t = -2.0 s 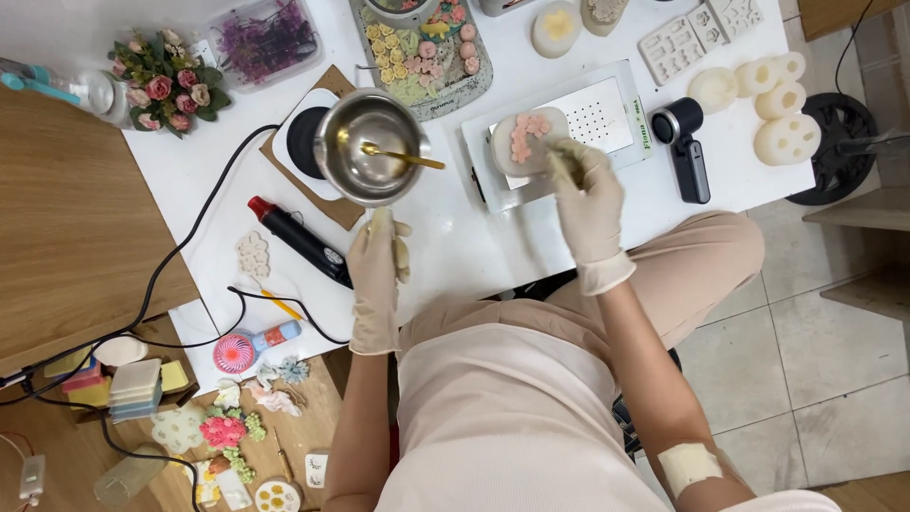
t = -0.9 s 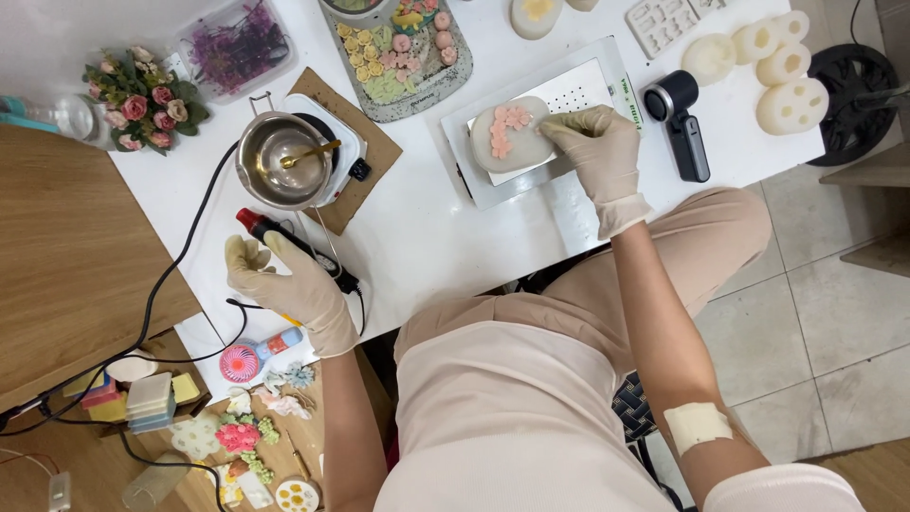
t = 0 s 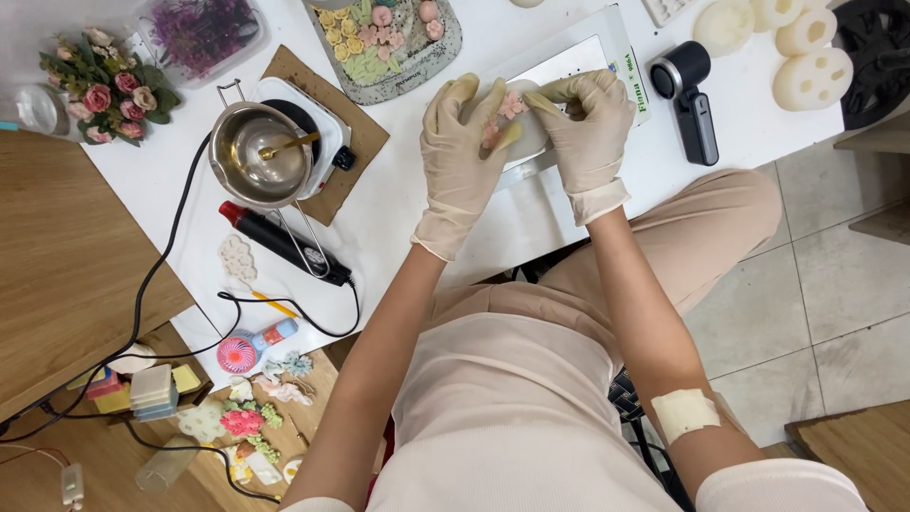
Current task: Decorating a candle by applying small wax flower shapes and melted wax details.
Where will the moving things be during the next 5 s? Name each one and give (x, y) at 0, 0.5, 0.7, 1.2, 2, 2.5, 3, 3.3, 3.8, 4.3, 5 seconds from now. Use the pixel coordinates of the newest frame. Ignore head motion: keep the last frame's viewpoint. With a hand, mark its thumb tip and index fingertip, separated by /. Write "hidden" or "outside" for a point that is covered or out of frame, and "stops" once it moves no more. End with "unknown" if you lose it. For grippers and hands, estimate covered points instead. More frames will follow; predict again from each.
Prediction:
white candle with pink flowers: (515, 119) (511, 120) (511, 119) (516, 120) (515, 125) (515, 122) (514, 122) (514, 122) (515, 125) (504, 128) (483, 112)
small pink wax flower: (516, 101) (514, 102) (514, 103) (524, 102) (518, 105) (499, 95) stops
left hand: (515, 132)/(498, 83) (515, 131)/(500, 82) (515, 131)/(502, 81) (518, 135)/(486, 82) (518, 138)/(489, 84) (517, 137)/(489, 84) (517, 136)/(487, 83) (516, 135)/(488, 85) (521, 144)/(472, 76) (463, 142)/(463, 103) (450, 172)/(448, 131)
right hand: (526, 100)/(543, 97) (522, 90)/(538, 92) (520, 92)/(535, 92) (536, 113)/(536, 78) (525, 103)/(534, 84) (532, 99)/(540, 89) (536, 100)/(541, 99) (537, 100)/(541, 100) (591, 99)/(585, 78) (578, 140)/(578, 123) (554, 69)/(547, 53)

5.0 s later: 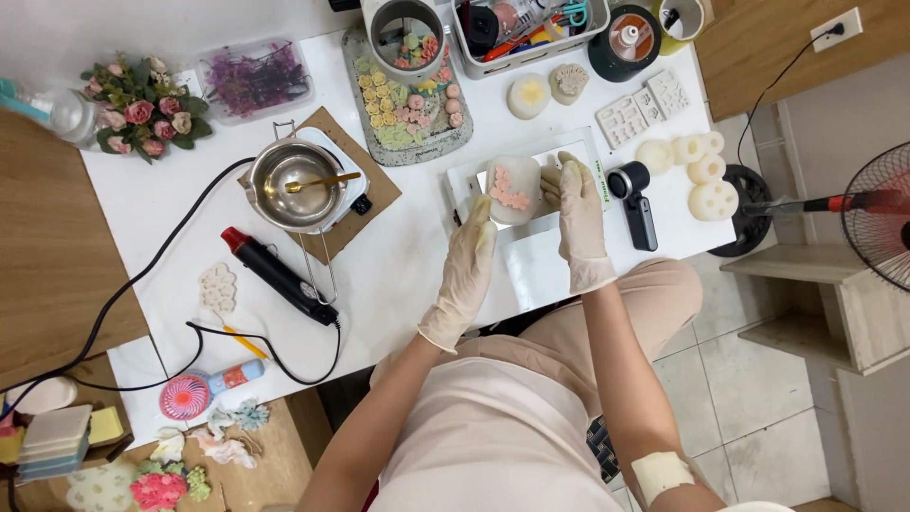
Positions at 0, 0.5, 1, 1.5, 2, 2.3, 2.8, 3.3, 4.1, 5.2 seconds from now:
steel melting pot: (296, 185) (296, 185) (300, 186) (393, 202) (458, 200) (470, 196) (473, 194) (415, 203) (407, 197) (410, 194)
gold spoon: (321, 181) (321, 181) (321, 181) (421, 204) (516, 196) (522, 202) (521, 199) (561, 176) stops
left hand: (488, 231)/(484, 200) (314, 246)/(280, 245) (313, 238)/(348, 263) (406, 283)/(417, 315) (459, 293)/(461, 312) (472, 289)/(472, 308) (471, 283)/(472, 306) (422, 279)/(426, 309) (415, 272)/(421, 303) (417, 267)/(422, 298)
right hand: (571, 166)/(560, 155) (584, 179)/(571, 167) (415, 283)/(416, 236) (447, 233)/(466, 188) (579, 209)/(559, 205) (581, 204)/(566, 205) (598, 183)/(571, 189) (636, 166)/(611, 170) (618, 168)/(594, 172) (612, 170)/(592, 174)

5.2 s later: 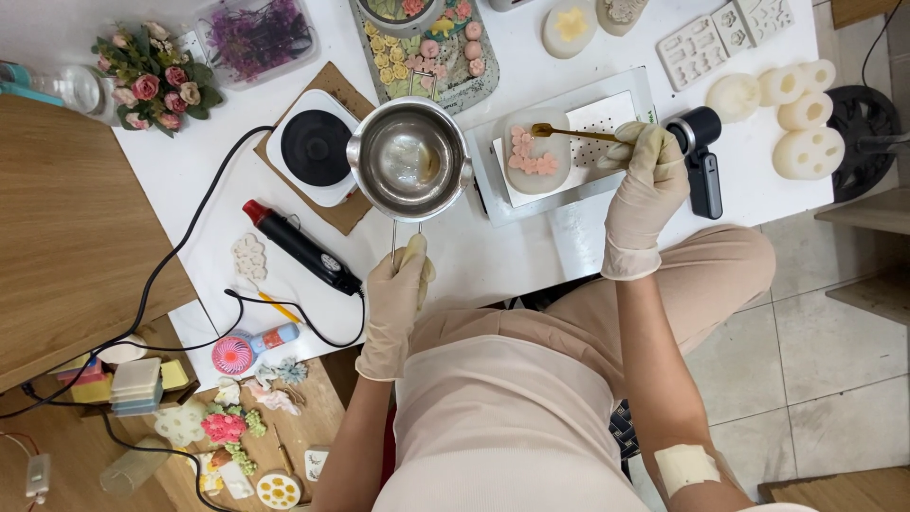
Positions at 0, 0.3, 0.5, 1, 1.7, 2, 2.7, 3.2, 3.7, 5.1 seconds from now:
steel melting pot: (409, 159) (410, 159) (405, 160) (334, 150) (268, 132) (269, 122) (291, 145) stops
gold spoon: (583, 134) (583, 132) (581, 129) (390, 176) (320, 149) stops
small pink wax flower: hidden hidden hidden hidden hidden hidden (497, 85) (543, 128) (541, 130) (538, 138)
left hand: (420, 240)/(427, 273) (420, 241)/(426, 273) (418, 241)/(423, 272) (343, 227)/(389, 258) (294, 200)/(339, 221) (292, 198)/(336, 200) (313, 211)/(290, 197) (515, 179)/(488, 140) (540, 184)/(501, 119) (543, 185)/(513, 124)
right hand: (650, 131)/(625, 135) (648, 131)/(623, 134) (659, 129)/(633, 129) (415, 183)/(403, 177) (446, 71)/(446, 48) (450, 66)/(445, 48) (510, 93)/(514, 75) (558, 130)/(562, 121) (556, 132)/(558, 116) (544, 138)/(565, 134)

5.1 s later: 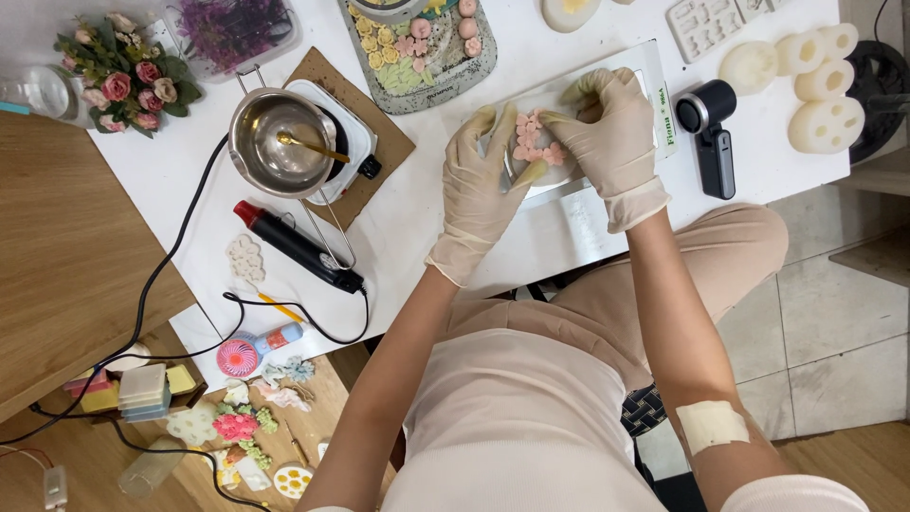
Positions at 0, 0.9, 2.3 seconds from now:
left hand: (543, 168)/(509, 106) (544, 164)/(499, 102) (500, 125)/(514, 99)
right hand: (543, 119)/(565, 113) (594, 100)/(595, 92) (632, 179)/(599, 158)

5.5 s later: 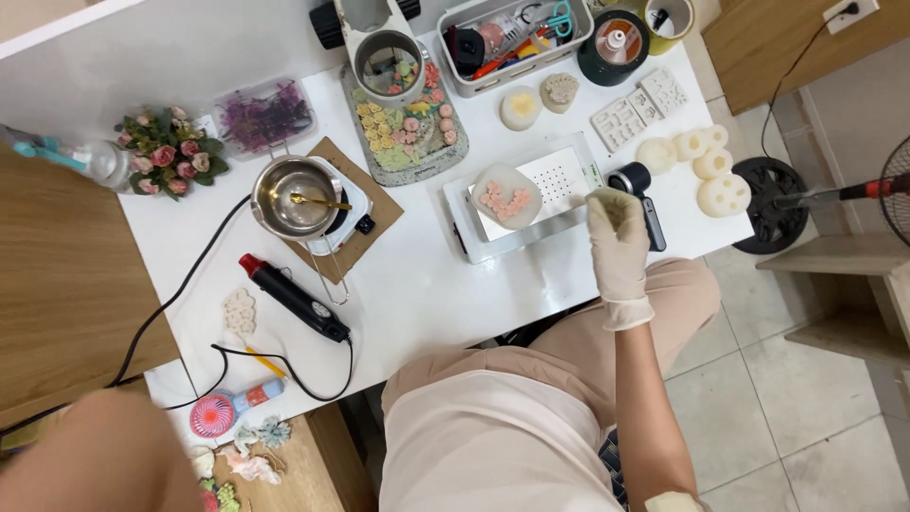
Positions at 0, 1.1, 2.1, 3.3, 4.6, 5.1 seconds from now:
right hand: (604, 197)/(600, 191) (566, 195)/(552, 187) (405, 161)/(408, 147) (392, 128)/(403, 126) (531, 169)/(533, 164) (528, 171)/(527, 171)

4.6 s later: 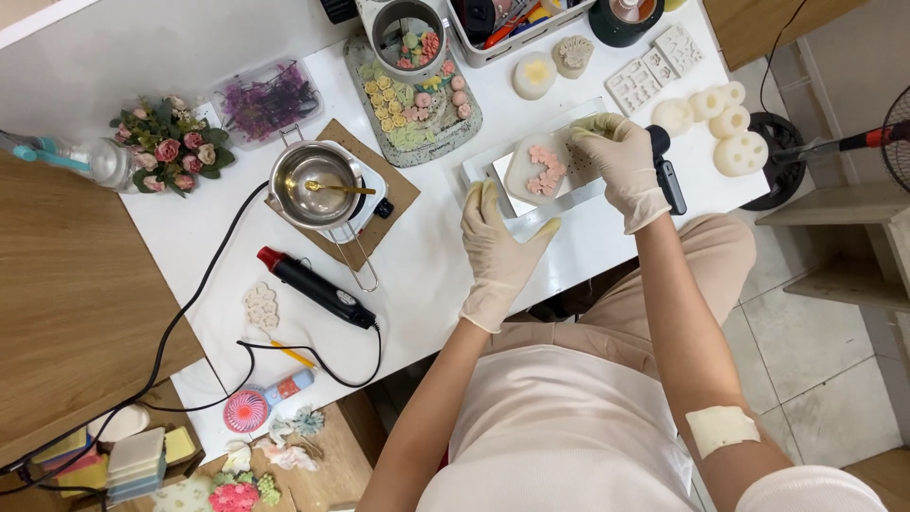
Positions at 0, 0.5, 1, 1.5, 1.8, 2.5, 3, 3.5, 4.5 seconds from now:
small pale pink wax flower: hidden hidden hidden hidden hidden (555, 142) (554, 142) (562, 146) (577, 155)
left hand: (556, 225)/(490, 183) (567, 197)/(500, 163) (548, 198)/(497, 154) (525, 198)/(532, 131) (527, 209)/(549, 130) (566, 201)/(510, 144) (580, 204)/(512, 134) (556, 200)/(505, 130) (353, 253)/(306, 255)
right hand: (575, 133)/(575, 129) (572, 136)/(568, 136) (571, 142)/(567, 141) (588, 137)/(587, 128) (572, 138)/(571, 125) (566, 154)/(560, 137) (572, 154)/(558, 139) (571, 163)/(558, 136) (578, 165)/(578, 150)

